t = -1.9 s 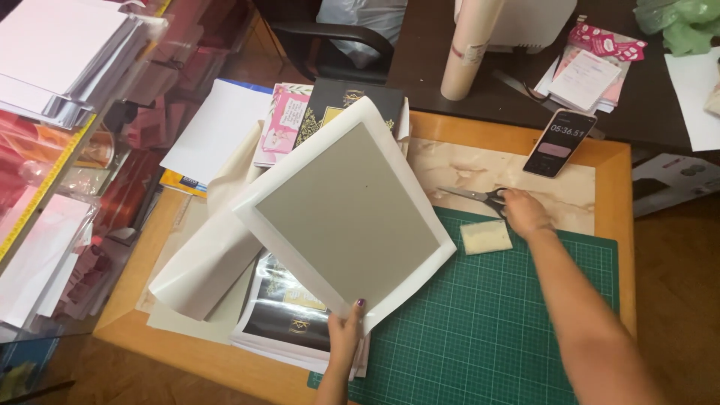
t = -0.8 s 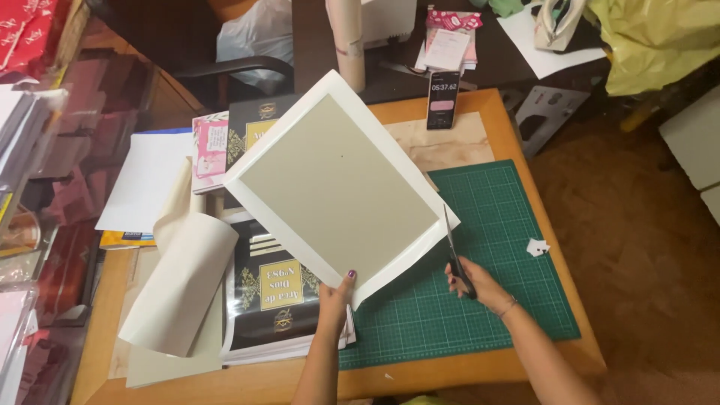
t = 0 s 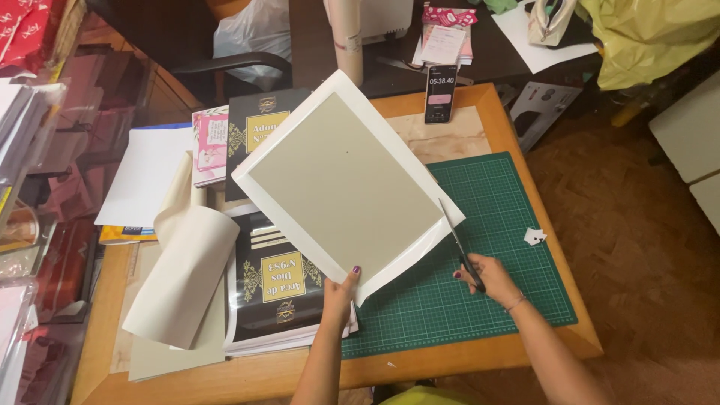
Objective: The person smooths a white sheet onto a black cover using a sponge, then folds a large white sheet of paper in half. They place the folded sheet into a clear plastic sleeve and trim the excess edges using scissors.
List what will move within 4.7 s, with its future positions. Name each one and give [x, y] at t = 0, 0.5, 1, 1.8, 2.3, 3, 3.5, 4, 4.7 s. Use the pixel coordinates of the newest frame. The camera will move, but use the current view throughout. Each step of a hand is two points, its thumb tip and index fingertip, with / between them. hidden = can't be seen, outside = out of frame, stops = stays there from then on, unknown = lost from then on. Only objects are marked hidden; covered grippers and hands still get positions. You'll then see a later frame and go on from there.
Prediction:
grey board backed with white sheet: [347, 187] [347, 184] [351, 188] [370, 193] [398, 217] [381, 202] [388, 155] [365, 148] [381, 196]
black-handled scissors: [461, 250] [461, 248] [464, 247] [467, 253] [489, 240] [498, 234] [414, 281] [444, 264] [502, 187]
small white corner offcut: hidden hidden hidden hidden [498, 217] [512, 212] [389, 259] [380, 261] [378, 301]
left hand: [351, 276]/[346, 274] [353, 269]/[349, 266] [356, 272]/[347, 272] [380, 268]/[370, 264] [409, 286]/[407, 276] [400, 274]/[391, 278] [409, 237]/[404, 231] [394, 230]/[391, 226] [407, 275]/[400, 266]
right hand: [452, 275]/[461, 274] [452, 275]/[461, 275] [458, 272]/[465, 273] [453, 274]/[452, 266] [463, 259]/[465, 238] [471, 252]/[474, 258] [426, 305]/[433, 315] [456, 291]/[438, 294] [459, 208]/[472, 194]

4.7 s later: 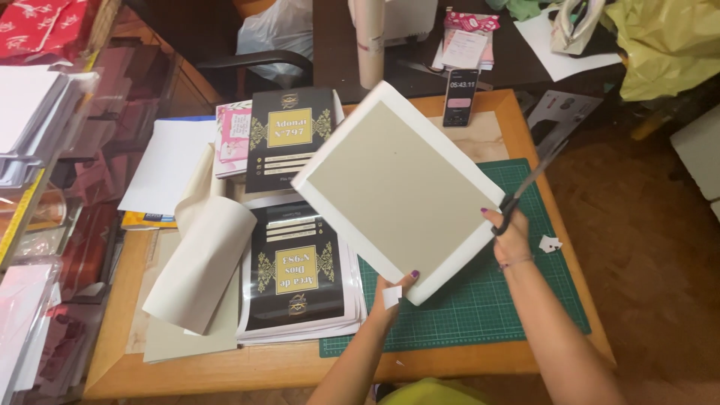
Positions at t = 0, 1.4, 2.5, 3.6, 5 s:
grey board backed with white sheet: [399, 192] [404, 223] [364, 181] [366, 186] [402, 196]
black-handled scissors: [522, 189] [515, 168] [479, 219] [483, 215] [500, 230]
small white corner offcut: [391, 296] [324, 284] [310, 289] [315, 290] [339, 291]
left hand: [422, 272]/[414, 263] [357, 272]/[352, 266] [346, 261]/[325, 246] [346, 263]/[335, 251] [368, 263]/[361, 249]
right hand: [477, 209]/[491, 195] [492, 191]/[501, 180] [465, 246]/[469, 245] [471, 240]/[481, 244] [482, 248]/[472, 232]

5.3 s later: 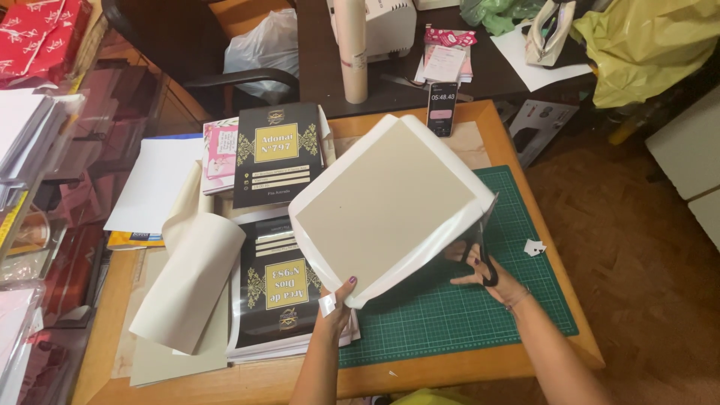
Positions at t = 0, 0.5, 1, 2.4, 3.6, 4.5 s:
grey board backed with white sheet: [388, 208] [382, 212] [383, 212] [408, 222] [384, 216] [404, 180]
black-handled scissors: [483, 239] [476, 241] [473, 240] [492, 220] [485, 226] [402, 297]
small white corner offcut: [327, 304] [324, 306] [323, 307] [358, 319] [352, 317] [370, 281]
small white corner offcut: hidden hidden hidden [511, 204] [502, 202] [372, 276]
left hand: [355, 275]/[348, 265] [353, 273]/[345, 262] [352, 275]/[345, 263] [386, 296]/[378, 288] [376, 290]/[370, 286] [390, 250]/[385, 235]
right hand: [470, 257]/[454, 246] [461, 263]/[452, 248] [454, 262]/[450, 244] [471, 240]/[480, 227] [461, 242]/[464, 247] [419, 313]/[419, 332]

